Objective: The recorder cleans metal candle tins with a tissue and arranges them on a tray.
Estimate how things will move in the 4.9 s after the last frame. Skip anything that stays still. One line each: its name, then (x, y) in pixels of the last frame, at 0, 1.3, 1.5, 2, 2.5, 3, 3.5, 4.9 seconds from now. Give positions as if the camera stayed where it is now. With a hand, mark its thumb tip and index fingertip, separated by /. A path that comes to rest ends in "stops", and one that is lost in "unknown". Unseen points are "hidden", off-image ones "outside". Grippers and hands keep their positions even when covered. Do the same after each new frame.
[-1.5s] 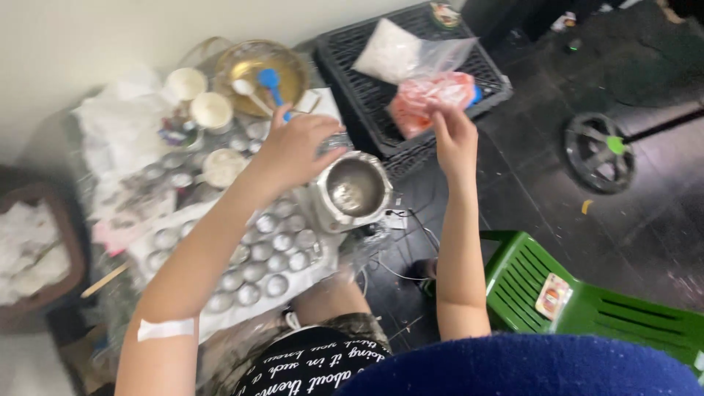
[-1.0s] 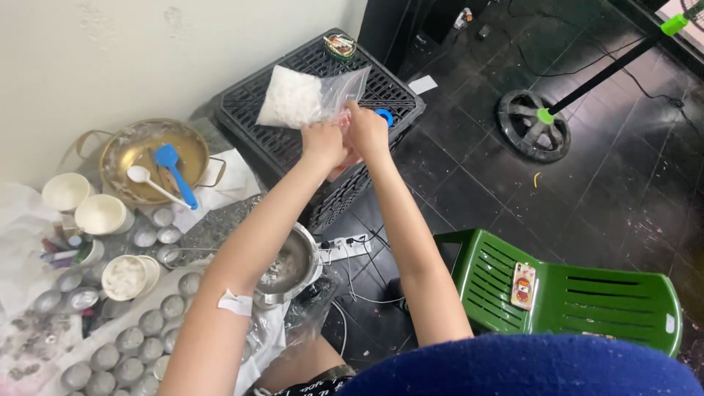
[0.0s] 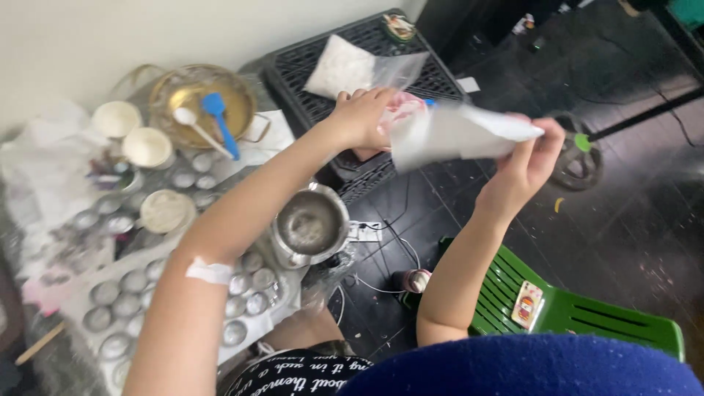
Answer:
white tissue: (456, 132) (402, 198) (369, 199) (323, 220) (329, 217) (307, 229) (335, 220) (349, 262)
pink plastic tissue pack: (396, 116) (504, 140) stops
metal candle tin: hidden (336, 208) (324, 197) hidden hidden hidden (311, 225) (328, 232)
left hand: (398, 146)/(394, 95) (333, 221)/(333, 216) (325, 219)/(329, 211) (314, 234)/(326, 226) (330, 245)/(326, 237) (307, 231)/(313, 217) (300, 226)/(316, 219) (329, 248)/(326, 242)
right hand: (531, 128)/(532, 123) (422, 206)/(433, 204) (388, 214)/(398, 206) (331, 235)/(322, 227) (338, 229)/(344, 215) (314, 248)/(309, 232) (329, 233)/(338, 221) (348, 268)/(341, 246)

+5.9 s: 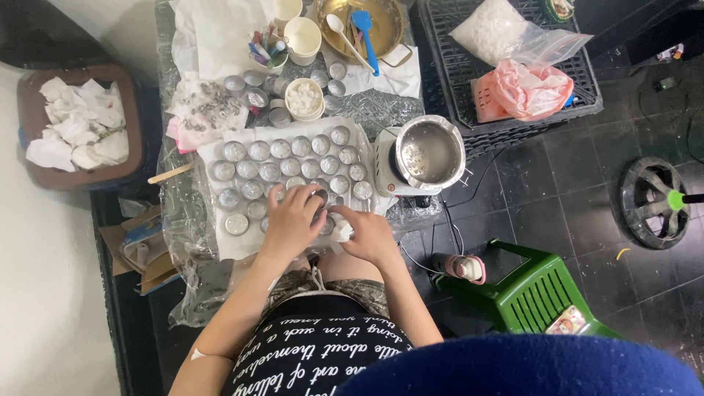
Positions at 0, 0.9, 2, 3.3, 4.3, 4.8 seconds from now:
white tissue: (343, 230) (344, 221) (372, 202) (361, 213) (365, 199) (351, 214)
metal candle tin: (362, 190) (362, 190) (362, 190) (336, 186) (334, 191) (330, 199)
left hand: (324, 212)/(318, 206) (324, 210)/(320, 203) (361, 230)/(358, 209) (349, 214)/(334, 186) (353, 227)/(331, 195) (326, 204)/(326, 186)
right hand: (340, 235)/(330, 208) (353, 225)/(341, 208) (380, 211)/(370, 181) (386, 200)/(354, 177) (359, 204)/(355, 191) (336, 229)/(339, 181)

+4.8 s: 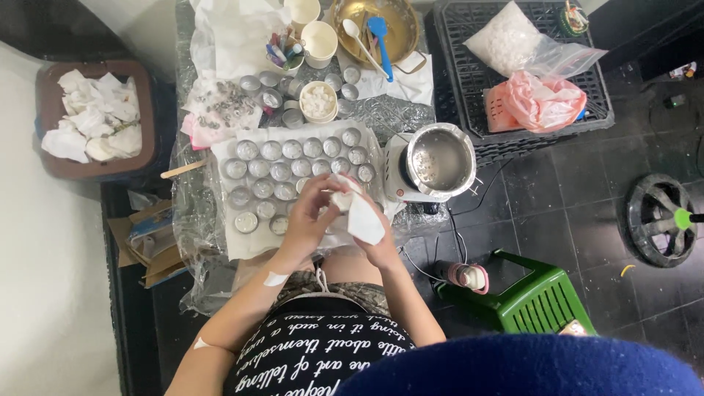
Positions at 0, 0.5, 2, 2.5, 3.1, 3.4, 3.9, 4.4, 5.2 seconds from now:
white tissue: (362, 215) (380, 208) (434, 216) (394, 213) (408, 211) (394, 223) (364, 198) (355, 193) (326, 204)
metal candle tin: (341, 199) (348, 209) (376, 208) stops
metal candle tin: (366, 173) (366, 173) (366, 173) (366, 173) (370, 162) (356, 179) (346, 187) (344, 194) (334, 196)
left hand: (337, 204)/(337, 186) (348, 222)/(343, 197) (372, 207)/(381, 189) (372, 198)/(373, 189) (366, 175)/(367, 171) (340, 176)/(349, 177) (351, 203)/(349, 199) (348, 207)/(346, 205) (309, 204)/(317, 201)
right hand: (347, 229)/(351, 181) (379, 205)/(378, 197) (430, 210)/(434, 201) (395, 221)/(399, 199) (401, 214)/(405, 195) (417, 209)/(401, 192) (383, 218)/(368, 178) (357, 210)/(358, 181) (331, 217)/(328, 196)

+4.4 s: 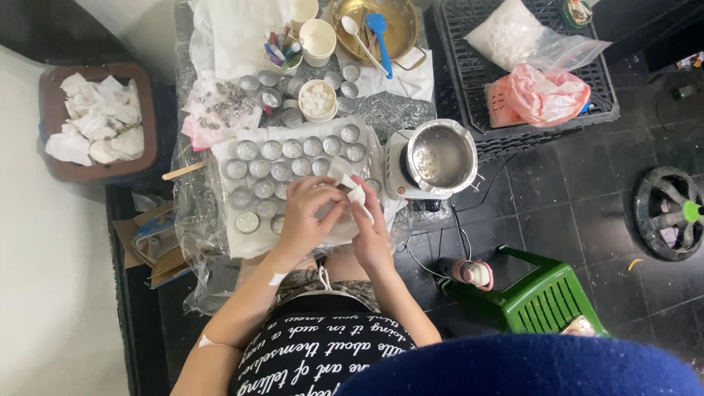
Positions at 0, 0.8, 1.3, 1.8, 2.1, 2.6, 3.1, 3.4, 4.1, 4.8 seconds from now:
white tissue: (353, 190) (324, 202) (343, 193) (373, 195) (366, 205) (358, 198) (353, 195) (385, 201) (397, 207) (404, 211)
metal candle tin: (342, 191) (332, 194) (325, 195) (332, 189) (343, 195) (338, 195) (334, 191) (331, 184) (346, 178) hidden
metal candle tin: (371, 186) (371, 186) (371, 186) (371, 186) (371, 186) (371, 186) (371, 186) (371, 186) (371, 186) (392, 182)
left hand: (345, 205)/(344, 203) (307, 202)/(315, 199) (326, 204)/(320, 197) (329, 204)/(327, 200) (339, 207)/(331, 190) (338, 189)/(334, 183) (328, 192)/(330, 179) (325, 182)/(328, 172) (345, 171)/(346, 167) (364, 167)/(366, 159)
right hand: (356, 208)/(356, 179) (329, 215)/(326, 194) (346, 204)/(342, 177) (367, 195)/(369, 190) (349, 196)/(356, 197) (342, 193)/(351, 194) (340, 186)/(347, 186) (366, 192)/(372, 185) (388, 200)/(388, 194) (391, 198)/(390, 192)

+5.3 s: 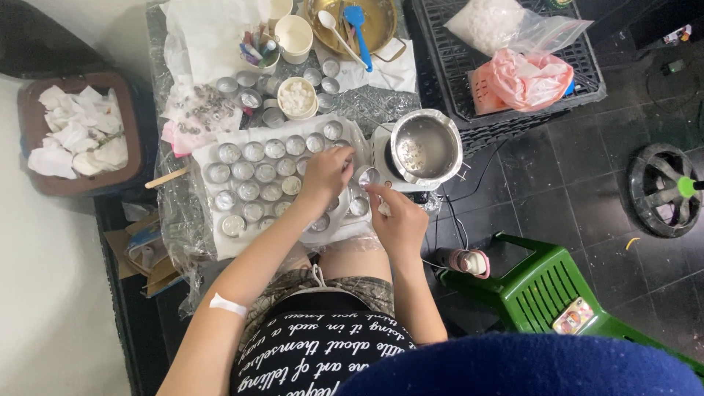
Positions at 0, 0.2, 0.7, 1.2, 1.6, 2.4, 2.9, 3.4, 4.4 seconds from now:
white tissue: (384, 208) (380, 208) (380, 205) (370, 198) (373, 198) (368, 201) (400, 203) (355, 229) (363, 223)
metal candle tin: (367, 177) (364, 176) (364, 174) (350, 174) (347, 183) (348, 188) (339, 182) (346, 182) (354, 186)
left hand: (351, 165)/(352, 153) (351, 166)/(351, 155) (344, 160)/(345, 150) (343, 188)/(345, 175) (348, 199)/(348, 174) (343, 182)/(343, 171) (343, 201)/(339, 171) (348, 198)/(340, 176) (347, 190)/(353, 165)
right hand: (371, 194)/(369, 186) (370, 192)/(367, 185) (371, 189)/(366, 183) (353, 187)/(359, 179) (357, 184)/(363, 182) (350, 192)/(357, 180) (382, 195)/(380, 184) (343, 225)/(336, 217) (351, 218)/(360, 212)

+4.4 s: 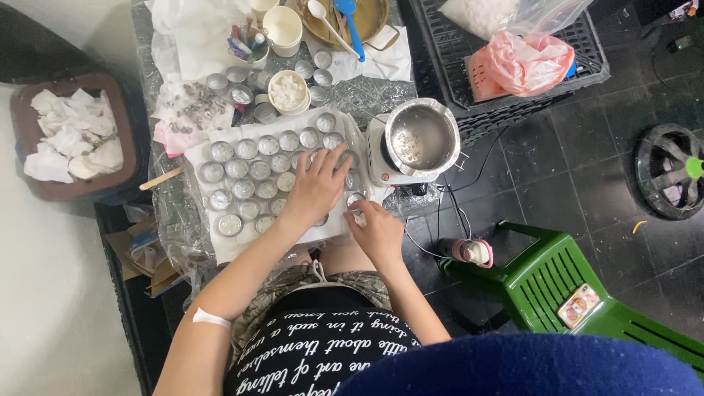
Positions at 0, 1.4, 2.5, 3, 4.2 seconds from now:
white tissue: (359, 218) (357, 217) (384, 215) (380, 177) (319, 159)
metal candle tin: (333, 141) (333, 141) (338, 139) (332, 165) (309, 174)
left hand: (342, 185)/(347, 159) (346, 192)/(343, 186) (335, 153)/(335, 149) (315, 174)/(321, 168) (292, 173)/(309, 168)
right hand: (347, 214)/(355, 207) (348, 214)/(352, 210) (365, 207)/(370, 197) (388, 184)/(402, 160) (334, 176)/(334, 156)

